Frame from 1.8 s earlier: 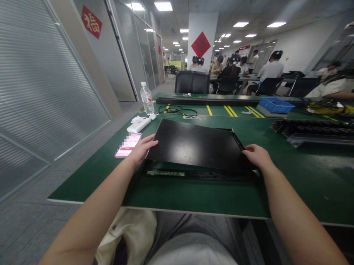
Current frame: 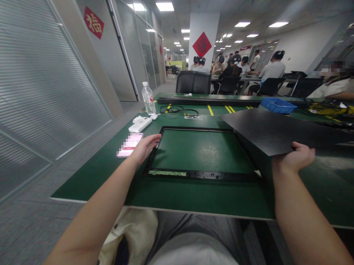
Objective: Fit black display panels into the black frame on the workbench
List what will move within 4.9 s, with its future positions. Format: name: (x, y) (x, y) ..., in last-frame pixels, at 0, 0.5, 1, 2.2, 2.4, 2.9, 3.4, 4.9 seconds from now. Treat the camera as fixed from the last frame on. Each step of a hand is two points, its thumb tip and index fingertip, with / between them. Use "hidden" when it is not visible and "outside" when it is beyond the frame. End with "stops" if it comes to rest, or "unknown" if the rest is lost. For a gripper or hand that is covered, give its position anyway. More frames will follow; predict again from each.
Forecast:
black display panel: (282, 130) (286, 138) (282, 136) (265, 137) stops
left hand: (156, 136)/(161, 137) (165, 146)/(164, 142) (166, 151)/(165, 148) (162, 153)/(165, 149) stops
right hand: (290, 145)/(304, 148) (290, 145)/(304, 144) (274, 146)/(293, 146) (263, 150)/(270, 147) (263, 150)/(270, 147) (263, 150)/(270, 147) (263, 150)/(270, 147) (264, 147)/(270, 143)

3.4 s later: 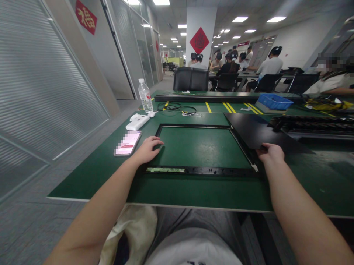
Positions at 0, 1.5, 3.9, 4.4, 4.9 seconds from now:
black display panel: (262, 132) (262, 130) (192, 141) stops
left hand: (159, 150)/(163, 146) (161, 150)/(164, 146) (153, 135)/(154, 132) (156, 137)/(157, 133) (157, 137)/(157, 132)
right hand: (260, 145)/(267, 142) (261, 142)/(266, 138) (243, 144)/(241, 138) stops

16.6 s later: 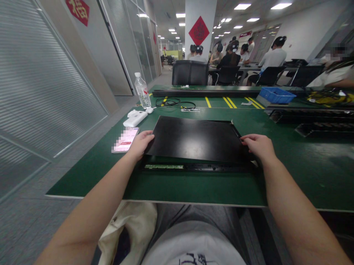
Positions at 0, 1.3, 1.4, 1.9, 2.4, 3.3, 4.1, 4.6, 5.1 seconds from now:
left hand: (156, 136)/(156, 133) (156, 141)/(154, 141) (157, 141)/(154, 142) (157, 141)/(155, 142) (157, 140)/(154, 134) (159, 162)/(166, 147) (155, 141)/(155, 139) (152, 144)/(158, 140) (151, 146)/(159, 140)

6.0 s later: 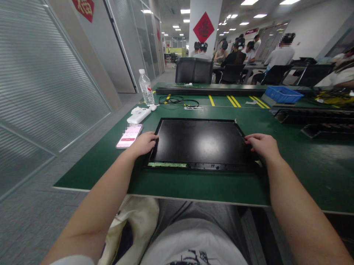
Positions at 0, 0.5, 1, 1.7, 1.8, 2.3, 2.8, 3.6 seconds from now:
left hand: (153, 142)/(159, 139) (154, 140)/(159, 137) (153, 142)/(157, 133) (154, 142)/(159, 137) (154, 142)/(159, 138) (153, 142)/(159, 137) (153, 140)/(153, 135) (154, 131)/(155, 130)

